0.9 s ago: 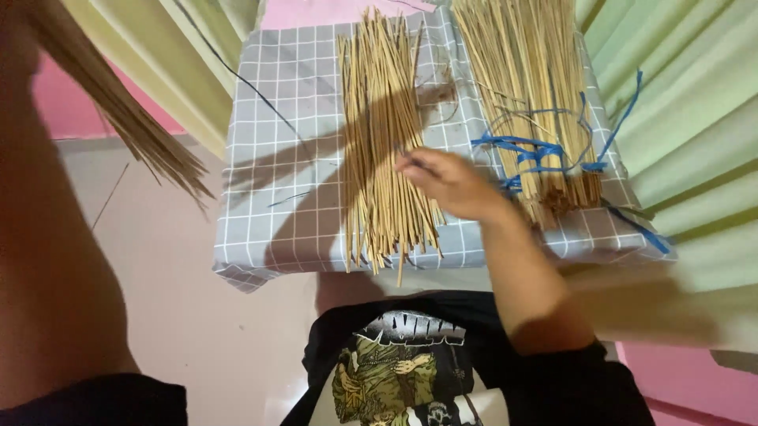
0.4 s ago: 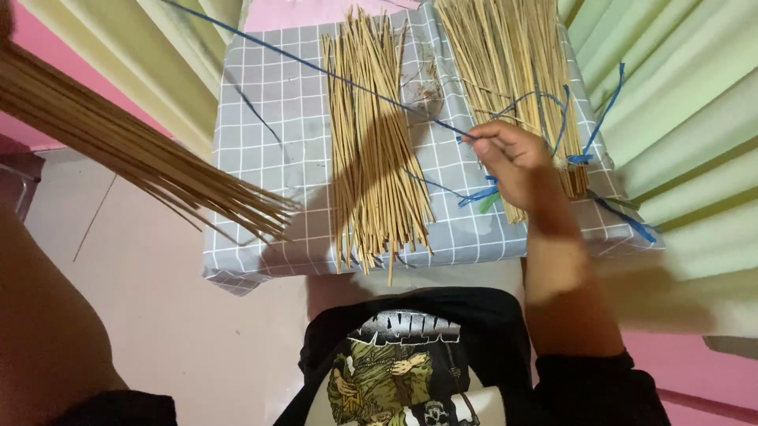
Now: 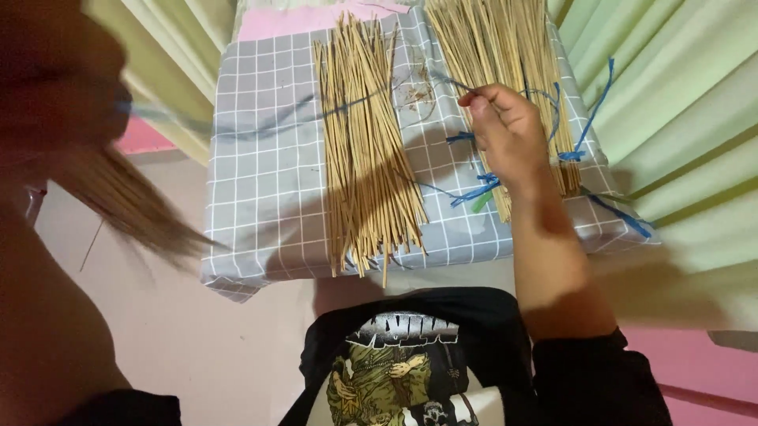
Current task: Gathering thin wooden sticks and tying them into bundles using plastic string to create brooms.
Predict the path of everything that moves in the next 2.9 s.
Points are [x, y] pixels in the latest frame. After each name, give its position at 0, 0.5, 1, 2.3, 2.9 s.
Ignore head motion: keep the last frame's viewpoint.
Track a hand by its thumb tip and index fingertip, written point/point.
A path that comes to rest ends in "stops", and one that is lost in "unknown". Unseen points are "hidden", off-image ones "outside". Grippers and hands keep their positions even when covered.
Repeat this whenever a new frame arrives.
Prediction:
bundle of thin wooden sticks: hidden [236, 183] [306, 278] [202, 249] [259, 215]
long blue plastic string: [310, 115] [470, 99] [432, 181] [377, 225] [396, 201]
right hand: [478, 101]/[461, 103] [540, 100]/[524, 112] [497, 95]/[497, 101] unknown

